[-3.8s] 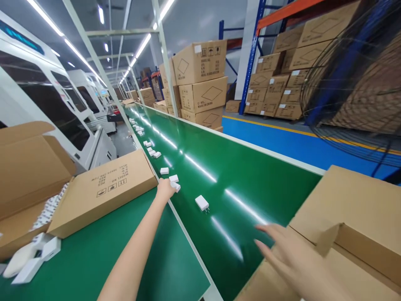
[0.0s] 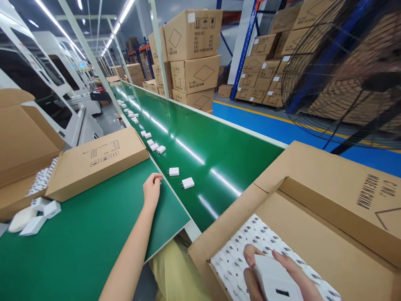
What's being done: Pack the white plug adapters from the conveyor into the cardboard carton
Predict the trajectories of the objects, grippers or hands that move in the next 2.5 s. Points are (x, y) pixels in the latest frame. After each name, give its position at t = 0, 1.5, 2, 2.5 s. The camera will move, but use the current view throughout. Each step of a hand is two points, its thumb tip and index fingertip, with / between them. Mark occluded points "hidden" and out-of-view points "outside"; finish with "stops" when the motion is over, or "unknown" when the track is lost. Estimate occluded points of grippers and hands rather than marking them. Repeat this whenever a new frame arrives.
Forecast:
second bunch of white plug adapters: (188, 182) (206, 200) (195, 193) (239, 219)
left hand: (157, 178)/(163, 177) (206, 203)/(204, 193) (190, 194)/(195, 188) (230, 219)/(239, 211)

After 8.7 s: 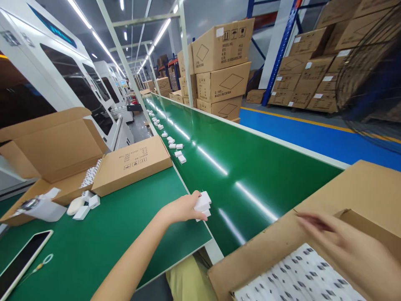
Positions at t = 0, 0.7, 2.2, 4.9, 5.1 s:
third bunch of white plug adapters: (202, 205) (176, 225) (184, 255) hidden hidden
fourth bunch of white plug adapters: hidden hidden hidden (209, 203) (217, 210)
left hand: (205, 217)/(201, 204) (175, 233)/(176, 214) (145, 206)/(151, 216) (193, 210)/(202, 206) (213, 208)/(219, 207)
right hand: (273, 213)/(271, 215) (216, 207)/(219, 208) (179, 219)/(180, 235) (285, 216)/(279, 220) (226, 190)/(225, 188)

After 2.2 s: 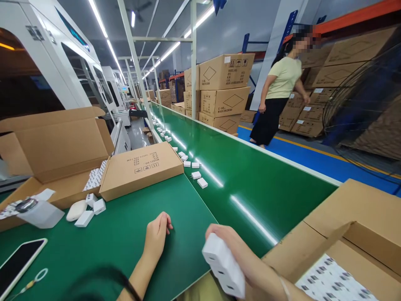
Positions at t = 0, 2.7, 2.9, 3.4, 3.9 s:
fourth bunch of white plug adapters: hidden (229, 213) (235, 220) (227, 204) (246, 215)
left hand: (166, 212)/(170, 224) (213, 219)/(221, 216) (230, 218)/(236, 217) (227, 211)/(223, 198) (236, 215)/(236, 208)
right hand: (212, 226)/(213, 244) (308, 227)/(299, 232) (243, 200)/(241, 198) (221, 190)/(223, 186) (249, 220)/(246, 216)

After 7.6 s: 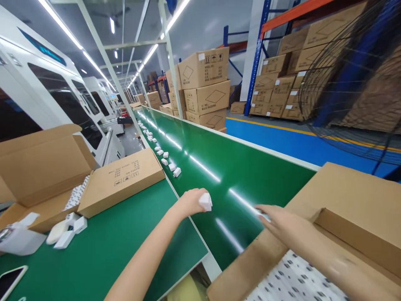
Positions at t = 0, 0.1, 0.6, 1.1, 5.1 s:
fifth bunch of white plug adapters: (206, 201) (193, 192) (192, 199) (213, 210) hidden
left hand: (204, 210)/(207, 197) (195, 202)/(197, 189) (204, 207)/(207, 198) (205, 200)/(212, 196) unknown

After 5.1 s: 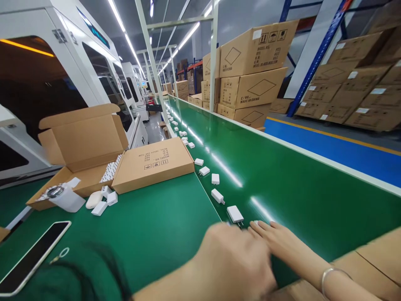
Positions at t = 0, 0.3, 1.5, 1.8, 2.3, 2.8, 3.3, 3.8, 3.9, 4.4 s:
sixth bunch of white plug adapters: (235, 215) (243, 218) (275, 232) (255, 222) (255, 224) outside hidden hidden outside outside
white plug adapter: hidden hidden (221, 188) (221, 188) (221, 188) (227, 196) (234, 204) (243, 218) (245, 220) (252, 231)
right hand: (261, 231)/(249, 234) (244, 220)/(236, 222) (278, 237)/(265, 221) (260, 227)/(257, 216) (251, 223)/(255, 219) outside outside outside outside outside

